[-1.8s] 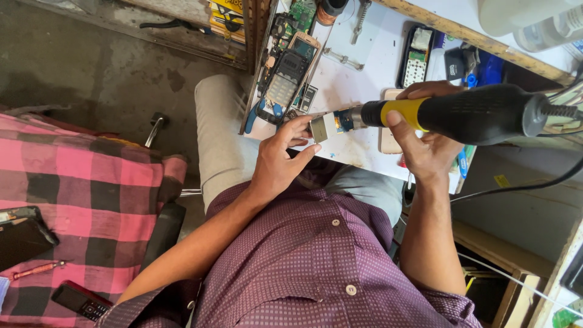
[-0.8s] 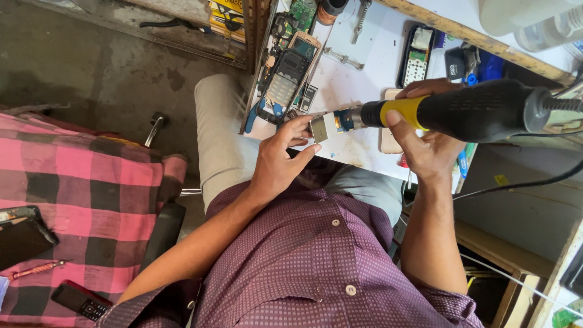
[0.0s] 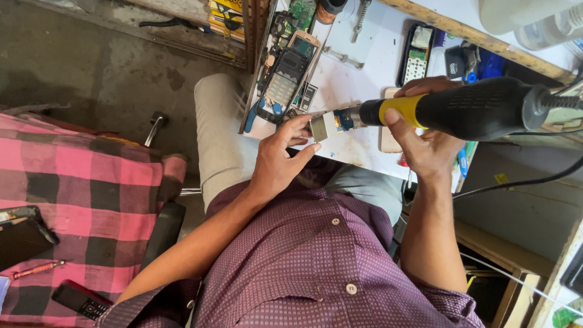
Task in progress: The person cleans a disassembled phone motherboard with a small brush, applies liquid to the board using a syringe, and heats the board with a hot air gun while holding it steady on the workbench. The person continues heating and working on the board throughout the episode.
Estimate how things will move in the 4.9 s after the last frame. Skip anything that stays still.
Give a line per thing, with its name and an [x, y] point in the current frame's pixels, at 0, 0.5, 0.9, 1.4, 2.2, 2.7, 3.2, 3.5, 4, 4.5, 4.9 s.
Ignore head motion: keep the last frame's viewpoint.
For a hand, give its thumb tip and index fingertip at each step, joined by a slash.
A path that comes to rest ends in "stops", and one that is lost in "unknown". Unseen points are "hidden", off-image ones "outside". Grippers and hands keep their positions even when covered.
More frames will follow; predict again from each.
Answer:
black and yellow hot air gun: [453, 110] [453, 112] [456, 113] [457, 113] [452, 119] [454, 136] [446, 128] [445, 125] [445, 124] stops
right hand: [389, 113]/[415, 97] [389, 114]/[415, 97] [393, 117]/[420, 101] [392, 116]/[420, 99] [389, 123]/[415, 108] [392, 131]/[418, 115] [385, 126]/[411, 109] [384, 123]/[410, 109] [385, 123]/[410, 107] stops

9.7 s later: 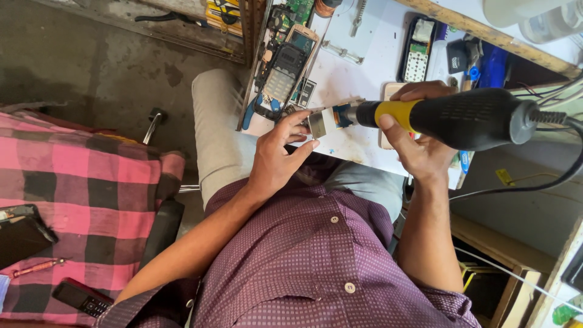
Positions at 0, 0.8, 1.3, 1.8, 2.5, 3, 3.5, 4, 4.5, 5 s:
black and yellow hot air gun: [445, 118] [451, 116] [450, 113] [452, 116] [454, 118] [452, 116] [454, 114] [459, 120] [455, 115] [454, 115]

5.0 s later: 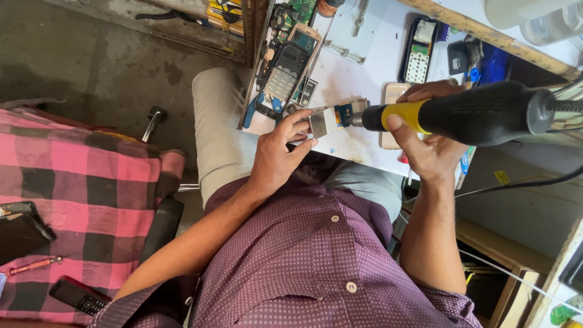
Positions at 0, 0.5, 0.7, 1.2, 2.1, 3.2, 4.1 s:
black and yellow hot air gun: [455, 115] [455, 113] [453, 112] [445, 144] [418, 185] [421, 181] [412, 186]
left hand: [316, 142]/[308, 109] [317, 143]/[307, 110] [317, 144]/[307, 110] [318, 143]/[308, 110] [319, 144]/[309, 111] [321, 144]/[311, 111] [307, 135]/[297, 102]
right hand: [391, 117]/[417, 101] [390, 117]/[416, 101] [389, 116]/[416, 100] [385, 135]/[415, 116] [371, 168]/[399, 154] [375, 165]/[404, 148] [369, 164]/[402, 154]

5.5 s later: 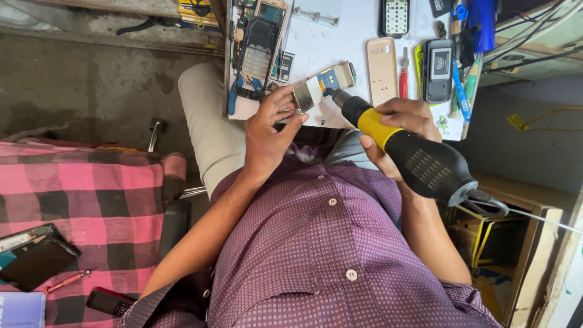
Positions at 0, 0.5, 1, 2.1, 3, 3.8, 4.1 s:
black and yellow hot air gun: [404, 149] [396, 156] [396, 158] [396, 158] [396, 156] stops
right hand: [360, 133]/[389, 117] [355, 140]/[381, 126] [354, 141]/[381, 127] [355, 142]/[380, 127] [354, 140]/[380, 125] stops

